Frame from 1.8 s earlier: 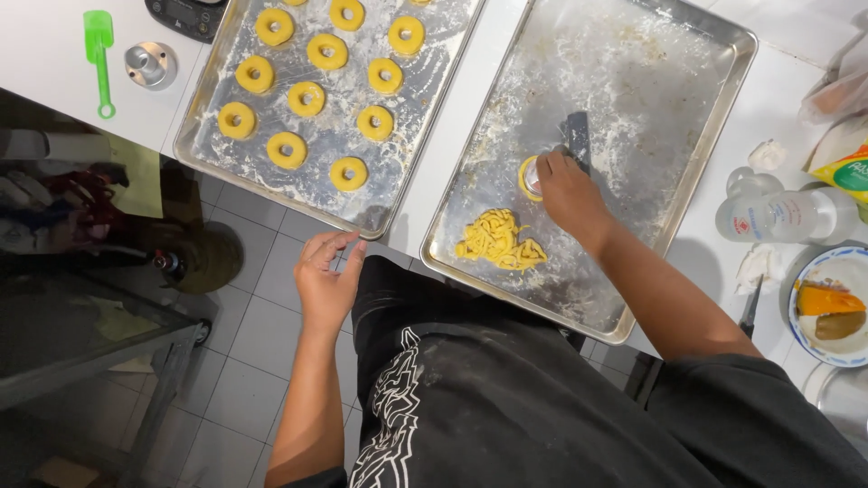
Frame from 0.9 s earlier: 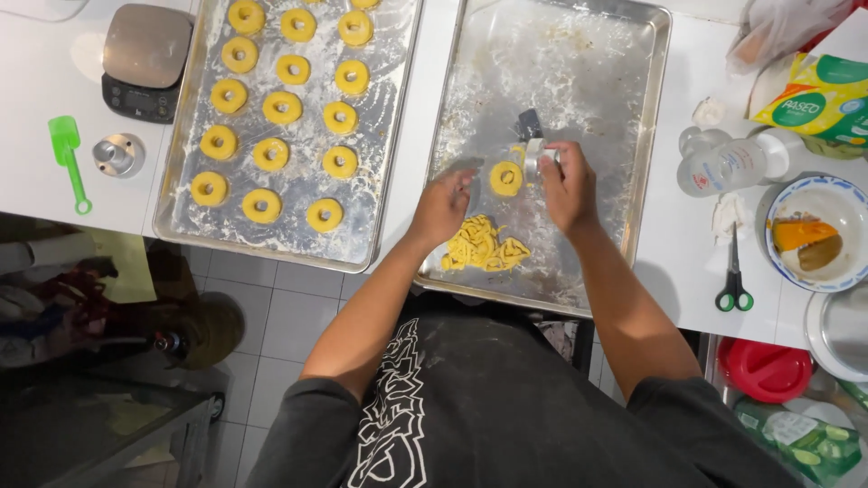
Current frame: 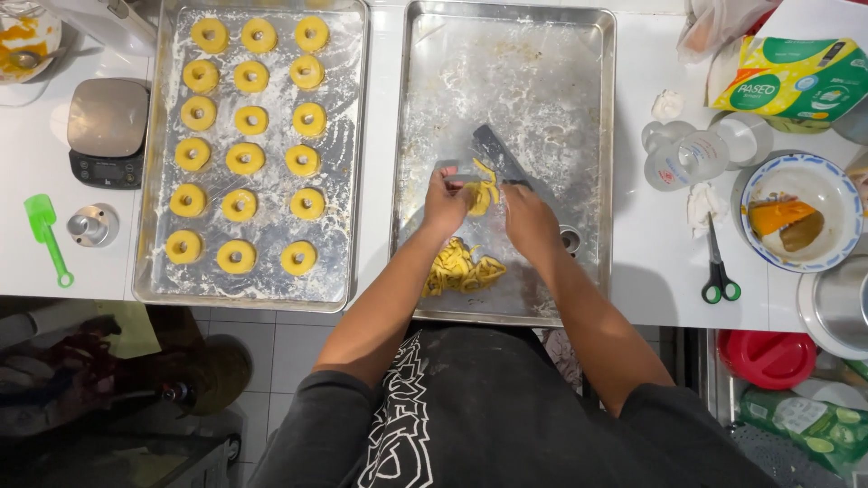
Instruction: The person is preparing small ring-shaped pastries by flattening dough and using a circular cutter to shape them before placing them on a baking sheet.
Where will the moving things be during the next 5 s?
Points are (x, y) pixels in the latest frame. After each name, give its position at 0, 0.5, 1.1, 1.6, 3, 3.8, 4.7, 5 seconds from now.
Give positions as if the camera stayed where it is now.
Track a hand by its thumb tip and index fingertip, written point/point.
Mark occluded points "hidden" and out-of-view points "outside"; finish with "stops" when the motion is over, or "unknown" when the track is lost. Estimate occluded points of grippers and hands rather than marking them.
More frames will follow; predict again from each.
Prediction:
yellow dough ring: (476, 198) (462, 204) (446, 218) (471, 218) (460, 232) (436, 203) (449, 226) (456, 177)
left hand: (472, 192)/(458, 173) (450, 200)/(453, 182) (427, 209)/(443, 179) (462, 217)/(463, 188) (435, 202)/(458, 220) (432, 201)/(430, 193) (452, 227)/(440, 203) (426, 221)/(409, 201)
right hand: (511, 207)/(501, 189) (493, 190)/(491, 185) (467, 212)/(462, 197) (465, 220)/(477, 209) (528, 233)/(526, 219) (534, 218)/(526, 214) (453, 219)/(455, 219) (455, 161)/(455, 161)

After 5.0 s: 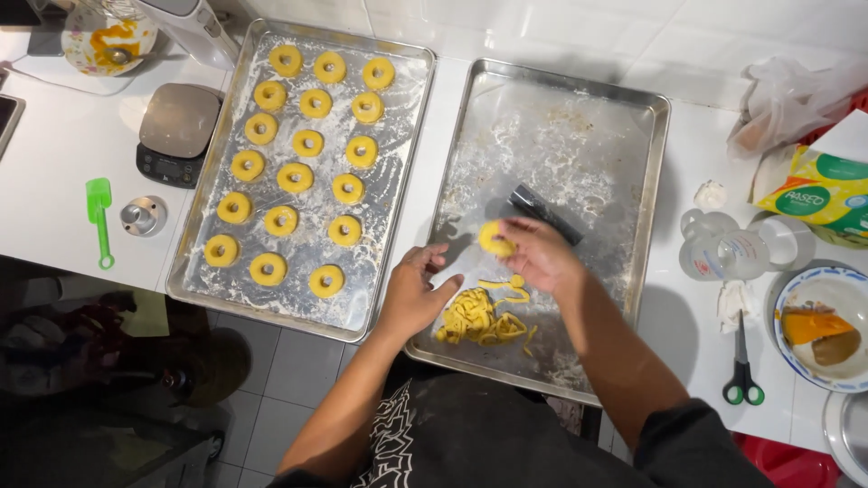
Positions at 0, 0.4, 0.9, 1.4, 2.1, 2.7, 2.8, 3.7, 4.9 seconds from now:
yellow dough ring: (496, 239) (491, 108) stops
clump of yellow dough scraps: (479, 319) (479, 319) (479, 319) (479, 311) (507, 316) (513, 313) (503, 312) (486, 306) (479, 317)
left hand: (461, 279)/(447, 254) (354, 317)/(351, 301) (316, 334)/(314, 320) (441, 307)/(431, 279) (488, 343)/(472, 288) (464, 296)/(499, 313) (457, 293)/(493, 305) (482, 308)/(472, 292) (478, 288)/(508, 285)
right hand: (499, 224)/(497, 223) (487, 96)/(484, 96) (509, 87)/(506, 69) (506, 285)/(506, 276) (509, 335)/(518, 296) (530, 312)/(520, 285) (506, 320)/(507, 292) (501, 315)/(498, 293) (472, 337)/(468, 296)

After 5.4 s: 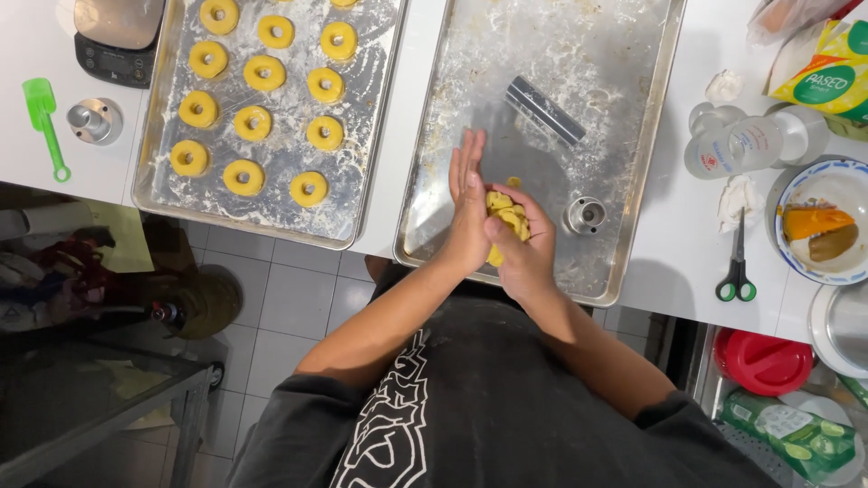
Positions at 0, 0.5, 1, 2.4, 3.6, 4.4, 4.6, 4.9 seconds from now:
clump of yellow dough scraps: (505, 221) (485, 206) (487, 225) (505, 222) (434, 211) (462, 214) stops
left hand: (472, 174)/(481, 133) (462, 166)/(489, 171) (479, 187)/(508, 172) (449, 176)/(517, 187) (396, 193)/(430, 186) (455, 191)/(468, 189) (458, 178)/(476, 169) (453, 184)/(476, 167)
right hand: (483, 222)/(497, 183) (587, 211)/(530, 156) (468, 214)/(468, 193) (504, 219)/(500, 188) (522, 154)/(512, 184) (466, 205)/(450, 186) (447, 213)/(436, 171) (515, 208)/(522, 182)

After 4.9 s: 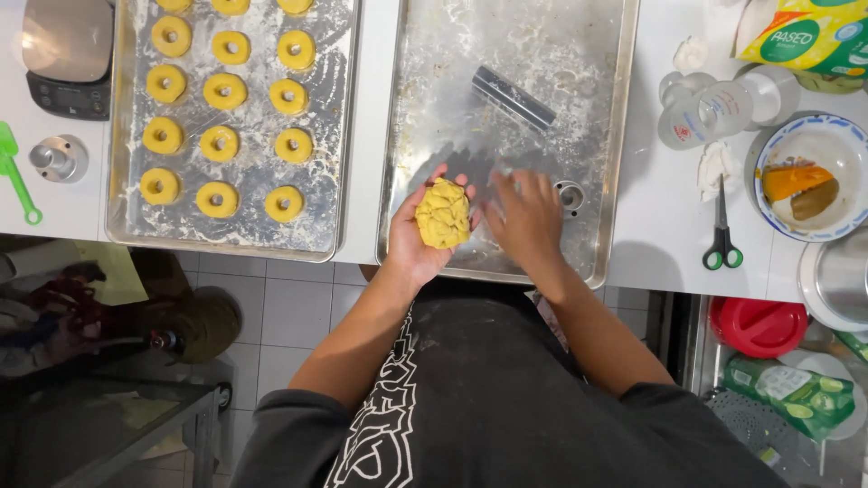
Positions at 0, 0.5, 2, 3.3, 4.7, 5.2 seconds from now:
small dark grey rolling pin: (514, 99) (514, 99) (473, 198) (474, 166) (473, 194) (480, 154)
clump of yellow dough scraps: (443, 214) (453, 204) (473, 173) stops
left hand: (424, 186)/(445, 167) (440, 186)/(465, 173) (467, 200)/(459, 162) (469, 120)/(449, 85) (469, 173)/(441, 141) (485, 80)/(468, 42)
right hand: (490, 203)/(493, 176) (451, 220)/(457, 215) (481, 215)/(482, 183) (489, 128)/(521, 90) (480, 197)/(502, 160) (513, 76)/(552, 45)

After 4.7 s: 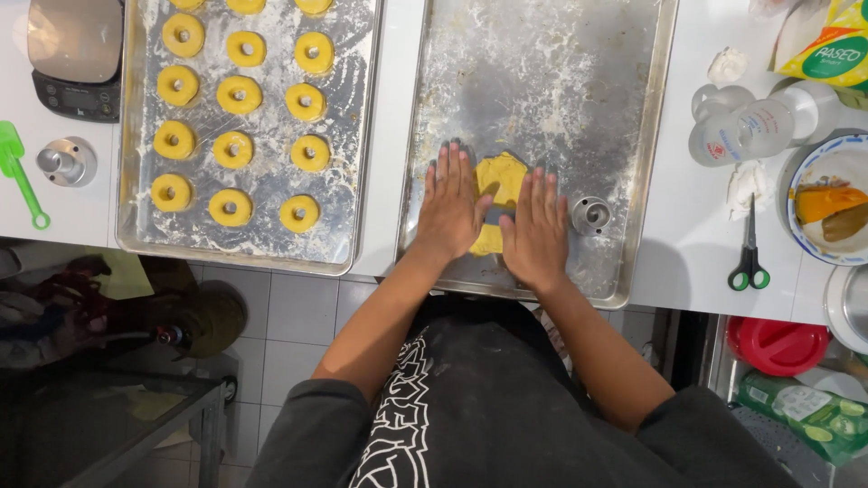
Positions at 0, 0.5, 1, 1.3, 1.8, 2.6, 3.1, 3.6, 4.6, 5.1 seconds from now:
small dark grey rolling pin: (496, 213) (500, 132) (507, 99) (512, 102) (510, 74) (490, 134) (483, 180) (486, 229) (616, 114) (616, 114)
clump of yellow dough scraps: (496, 201) (496, 201) (496, 201) (496, 201) (496, 201) (496, 201) (496, 201) (496, 201) (499, 198) (509, 216)
left hand: (494, 192)/(464, 156) (513, 95)/(497, 55) (503, 217)/(481, 172) (510, 127)/(497, 86) (511, 118)/(490, 82) (475, 230)/(469, 194) (482, 240)/(476, 199) (469, 245)/(475, 231) (489, 190)/(470, 188) (485, 209)/(481, 200)
right hand: (503, 215)/(527, 178) (541, 90)/(585, 60) (498, 218)/(536, 181) (524, 129)/(559, 94) (516, 119)/(541, 86) (495, 233)/(525, 198) (480, 246)/(509, 204) (502, 279)/(493, 256) (499, 163)/(506, 153) (538, 206)/(542, 191)

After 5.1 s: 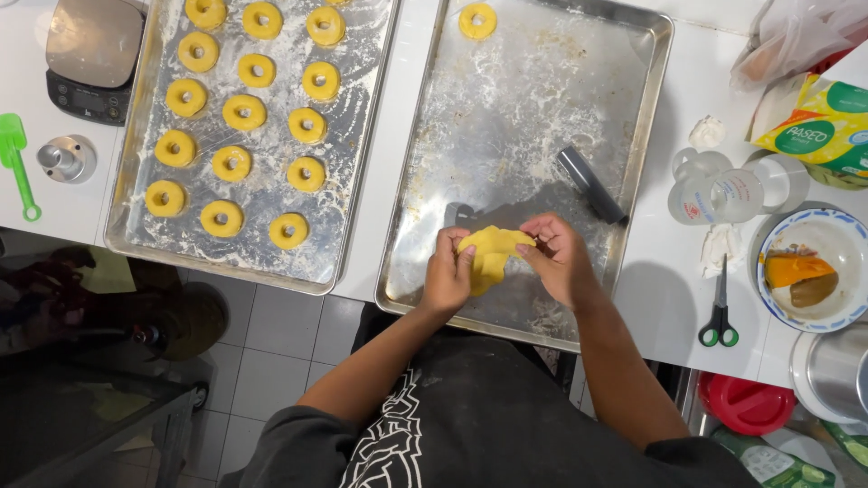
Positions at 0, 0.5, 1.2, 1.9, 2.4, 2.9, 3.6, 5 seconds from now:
small dark grey rolling pin: (590, 186) (590, 186) (590, 186) (538, 188) (502, 194) (513, 139) (493, 190) (491, 167)
clump of yellow dough scraps: (491, 252) (517, 279) (527, 191) (500, 202) stops
left hand: (468, 243)/(465, 234) (473, 293)/(482, 229) (478, 199)/(480, 170) (463, 207)/(457, 179) (505, 222)/(484, 177) (517, 120)/(502, 88) (488, 202)/(483, 175) (485, 160)/(478, 122)
right hand: (519, 246)/(524, 232) (553, 280)/(551, 253) (598, 196)/(614, 184) (557, 207)/(559, 187) (508, 198)/(533, 169) (529, 111)/(561, 91) (503, 197)/(535, 162) (497, 184)/(498, 170)

